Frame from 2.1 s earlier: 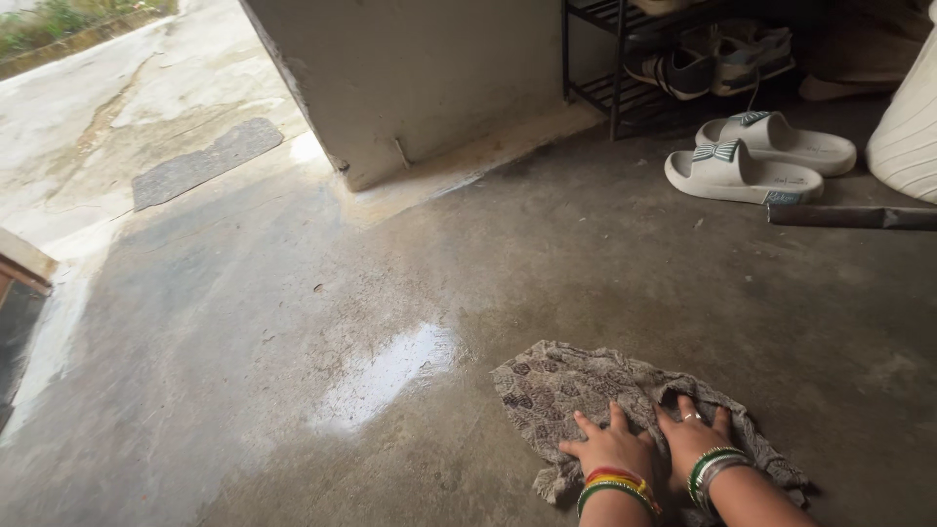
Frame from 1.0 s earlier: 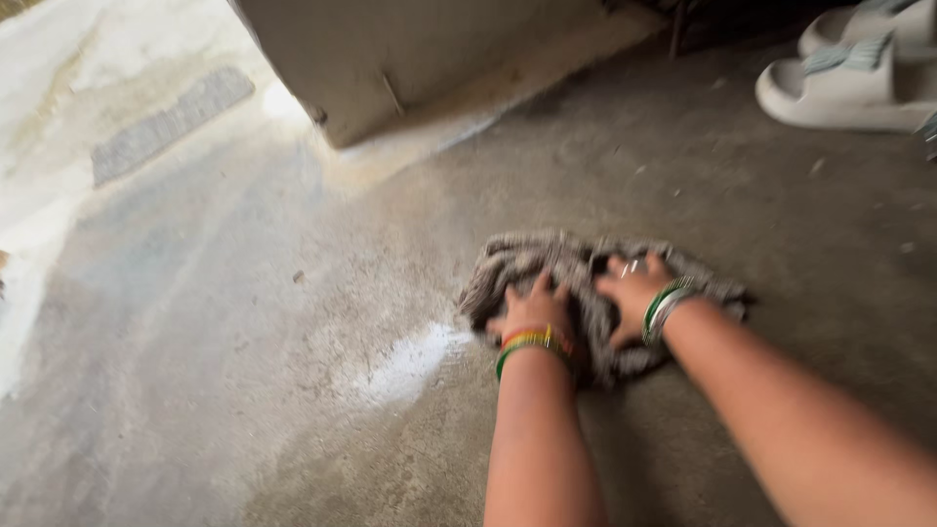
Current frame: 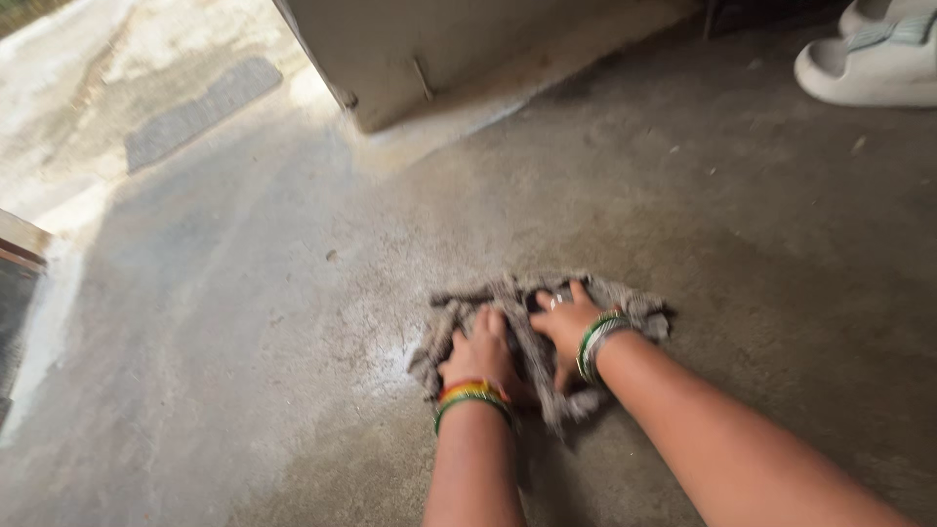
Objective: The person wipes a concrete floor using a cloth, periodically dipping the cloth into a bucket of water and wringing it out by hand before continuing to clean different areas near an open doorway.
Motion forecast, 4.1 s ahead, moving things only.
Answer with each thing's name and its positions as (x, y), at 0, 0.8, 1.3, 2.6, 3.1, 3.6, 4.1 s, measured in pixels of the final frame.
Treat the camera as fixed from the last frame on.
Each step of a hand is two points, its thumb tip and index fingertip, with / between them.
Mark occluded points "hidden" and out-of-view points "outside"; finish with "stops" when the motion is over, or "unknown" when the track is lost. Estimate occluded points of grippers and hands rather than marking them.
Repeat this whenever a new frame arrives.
gray-brown patterned cleaning cloth: (530, 337) (526, 451) (519, 483) outside (431, 421) (415, 405) outside
left hand: (526, 391)/(496, 312) (532, 513)/(506, 445) outside/(497, 466) outside (439, 484)/(411, 408) (395, 430)/(392, 395) outside
right hand: (568, 394)/(536, 328) outside/(529, 438) outside/(520, 463) outside (475, 476)/(429, 393) (466, 451)/(421, 379) outside

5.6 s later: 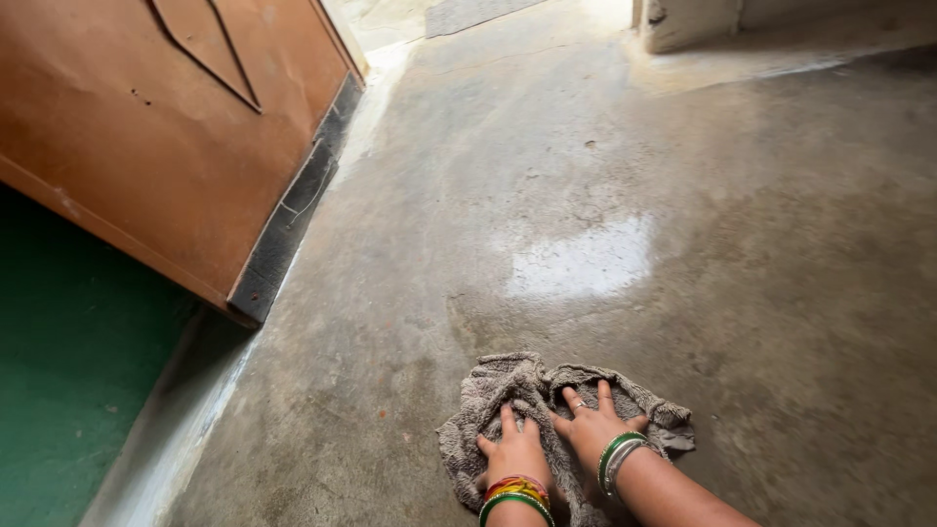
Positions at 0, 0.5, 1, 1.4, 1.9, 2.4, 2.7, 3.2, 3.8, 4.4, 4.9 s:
gray-brown patterned cleaning cloth: (550, 425) (478, 319) (496, 349) (541, 396) (527, 305) (551, 319) (639, 374) (649, 340) (632, 290) (721, 393) (687, 272)
left hand: (562, 501)/(533, 423) (482, 359)/(464, 306) (483, 368)/(477, 345) (527, 413)/(524, 399) (512, 319)/(507, 292) (546, 339)/(536, 310) (632, 397)/(622, 379) (626, 339)/(624, 321) (621, 312)/(615, 278) (703, 408)/(693, 368) (669, 271)/(664, 248)
right hand: (596, 506)/(546, 412) (512, 361)/(482, 303) (536, 401)/(503, 338) (579, 471)/(548, 392) (557, 346)/(530, 286) (588, 368)/(560, 302) (676, 438)/(656, 379) (671, 400)/(649, 322) (650, 339)/(638, 277) (761, 478)/(734, 383) (708, 316)/(690, 253)

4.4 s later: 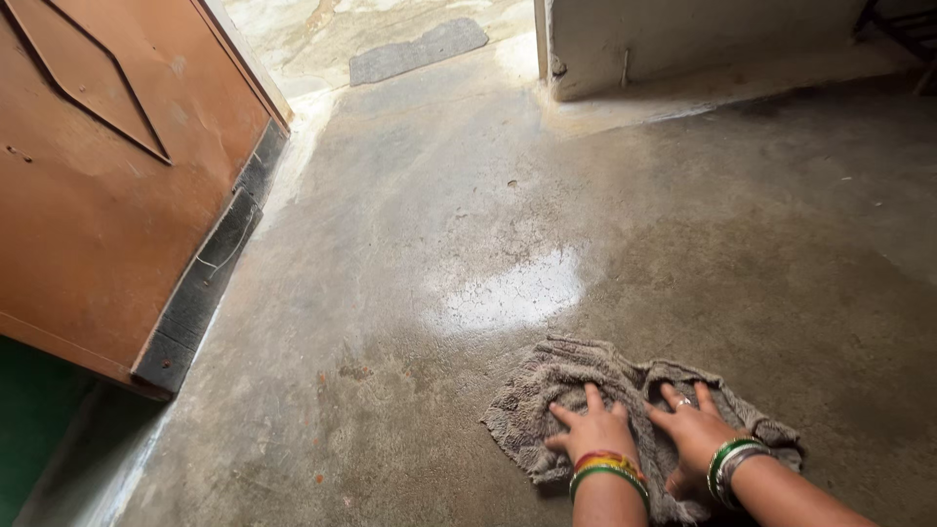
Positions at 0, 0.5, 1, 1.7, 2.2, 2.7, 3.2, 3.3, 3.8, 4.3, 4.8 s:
gray-brown patterned cleaning cloth: (638, 420) (603, 304) (652, 354) (735, 367) (732, 297) (808, 403) (808, 304) (806, 287) (800, 330) (817, 366) (792, 278)
left hand: (624, 437)/(613, 398) (586, 305)/(581, 283) (654, 389)/(641, 350) (726, 372)/(716, 337) (728, 306)/(714, 271) (838, 441)/(811, 415) (805, 332)/(792, 282) (801, 304)/(788, 261) (808, 379)/(784, 309) (796, 394)/(791, 345) (778, 273)/(740, 247)
right hand: (678, 501)/(649, 409) (624, 345)/(605, 286) (692, 419)/(663, 341) (760, 432)/(742, 345) (751, 352)/(737, 282) (844, 468)/(838, 421) (822, 364)/(814, 288) (813, 341)/(806, 267) (821, 400)/(816, 319) (817, 421)/(837, 345) (790, 276)/(811, 246)

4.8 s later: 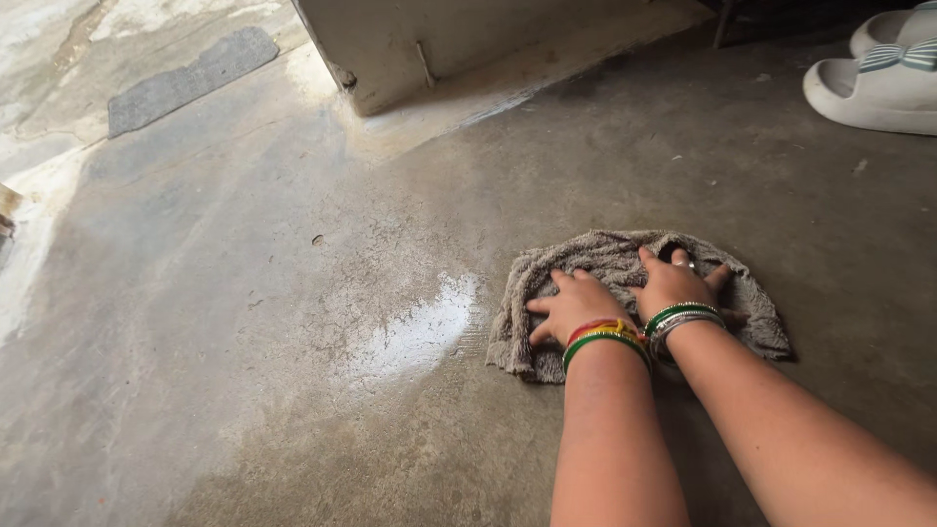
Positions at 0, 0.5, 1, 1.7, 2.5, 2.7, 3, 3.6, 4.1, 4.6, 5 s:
gray-brown patterned cleaning cloth: (630, 296) (611, 381) (587, 406) (528, 308) (624, 484) (636, 460) (647, 481) (661, 469) (615, 347) (721, 438) (792, 475)
left hand: (611, 300)/(571, 272) (602, 416)/(565, 359) (584, 468)/(542, 383) (530, 356)/(491, 291) outside/(555, 504) outside/(566, 475) outside (609, 503)/(611, 477) (574, 375)/(580, 351) (684, 432)/(642, 403) (761, 499)/(742, 452)
right hand: (629, 291)/(643, 249) (618, 398)/(627, 342) (600, 411)/(604, 349) (541, 322)/(546, 271) (690, 452)/(672, 431) (730, 443)/(693, 412) (705, 511)/(680, 450) (682, 489)/(667, 433) (619, 368)/(614, 312) (747, 469)/(753, 389) outside/(813, 423)

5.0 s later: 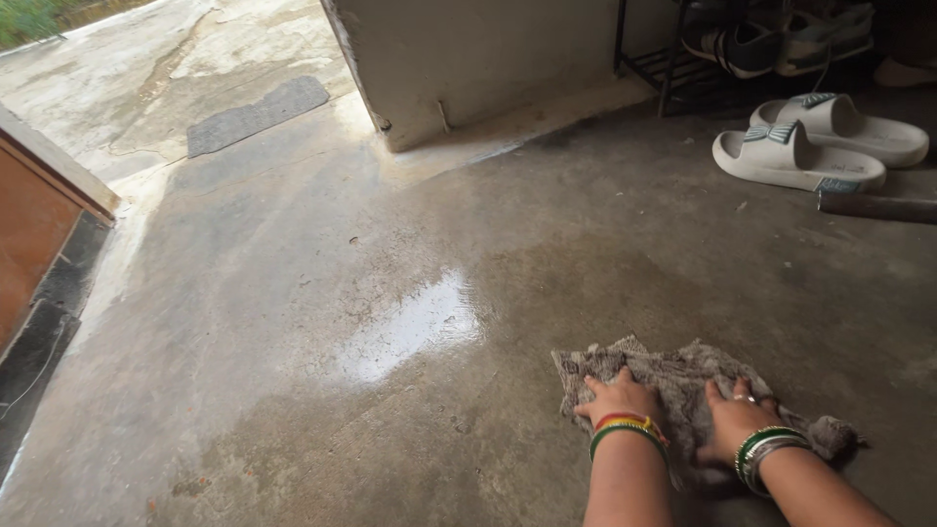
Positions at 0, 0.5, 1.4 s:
gray-brown patterned cleaning cloth: (688, 407) (667, 331) (683, 382)
left hand: (658, 413)/(652, 389) (632, 325)/(631, 303) (642, 408)/(647, 374)
right hand: (703, 461)/(713, 380) (667, 352)/(672, 295) (686, 426)/(687, 355)

